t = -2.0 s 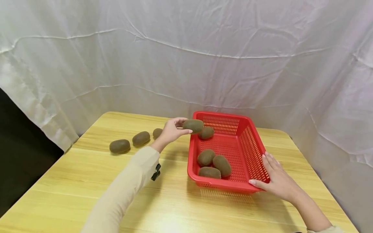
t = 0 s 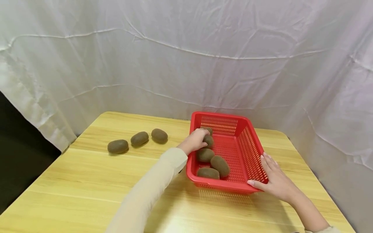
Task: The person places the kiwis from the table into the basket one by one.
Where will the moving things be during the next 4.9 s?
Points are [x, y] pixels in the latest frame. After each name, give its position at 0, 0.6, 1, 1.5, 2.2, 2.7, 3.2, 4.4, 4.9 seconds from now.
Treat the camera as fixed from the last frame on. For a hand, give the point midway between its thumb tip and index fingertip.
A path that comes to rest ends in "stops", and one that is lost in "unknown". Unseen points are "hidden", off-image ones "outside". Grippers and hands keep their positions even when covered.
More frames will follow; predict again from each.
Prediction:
left hand: [210, 139] [198, 131] [190, 132] [181, 134] [168, 136] [158, 137] [151, 139] [126, 141] [121, 141]

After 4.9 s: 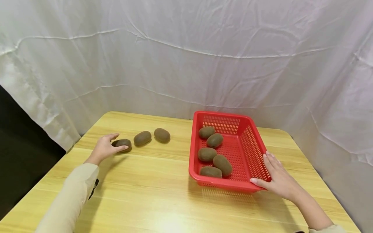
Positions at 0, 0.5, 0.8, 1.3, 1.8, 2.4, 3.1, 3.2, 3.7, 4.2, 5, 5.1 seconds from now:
brown kiwi: [122, 146] [122, 146] [121, 146] [121, 145] [121, 145] [121, 144] [126, 144] [127, 144] [130, 143] [133, 142] [146, 141] [148, 141]
left hand: [124, 141] [122, 144] [121, 146] [120, 147] [120, 148] [120, 145] [124, 143] [125, 143] [128, 143] [131, 142] [144, 141] [146, 141]

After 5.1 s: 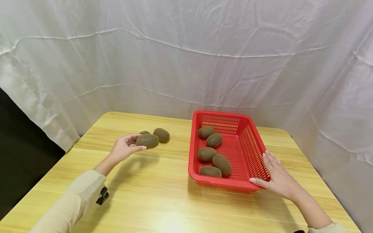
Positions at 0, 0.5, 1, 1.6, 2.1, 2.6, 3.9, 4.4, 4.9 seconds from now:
brown kiwi: [147, 141] [158, 142] [163, 140] [173, 144] [180, 145] [192, 147] [214, 156] [219, 159] [225, 161]
left hand: [145, 141] [155, 142] [161, 141] [171, 144] [178, 145] [190, 146] [214, 156] [219, 159] [226, 161]

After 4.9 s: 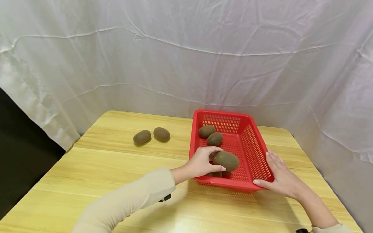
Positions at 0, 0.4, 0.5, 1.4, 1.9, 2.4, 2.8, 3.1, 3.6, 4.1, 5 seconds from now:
brown kiwi: [226, 161] [231, 166] [233, 167] [248, 175] stops
left hand: [227, 161] [233, 165] [234, 166] [235, 167] [218, 154] [208, 150] [198, 148] [192, 147] [178, 143] [167, 140] [153, 135]

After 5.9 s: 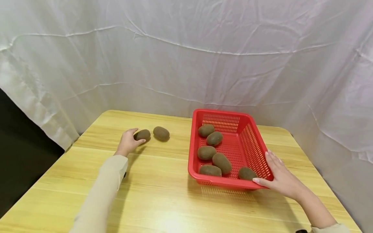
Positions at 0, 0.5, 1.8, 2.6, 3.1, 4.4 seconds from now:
brown kiwi: [142, 136] [142, 136] [144, 138] [147, 138] [154, 138] [170, 134]
left hand: [143, 134] [141, 136] [143, 138] [148, 138] [154, 139] [169, 134]

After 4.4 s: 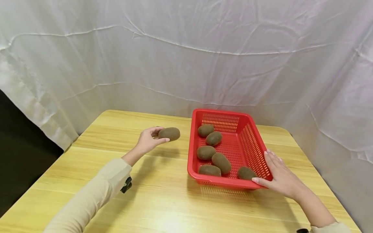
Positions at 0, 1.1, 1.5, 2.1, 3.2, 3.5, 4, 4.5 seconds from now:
brown kiwi: [169, 134] [183, 131] [190, 131] [203, 135] [216, 140] [219, 140] [221, 141] [224, 144]
left hand: [169, 134] [183, 132] [190, 131] [203, 135] [217, 139] [220, 139] [223, 141] [225, 142]

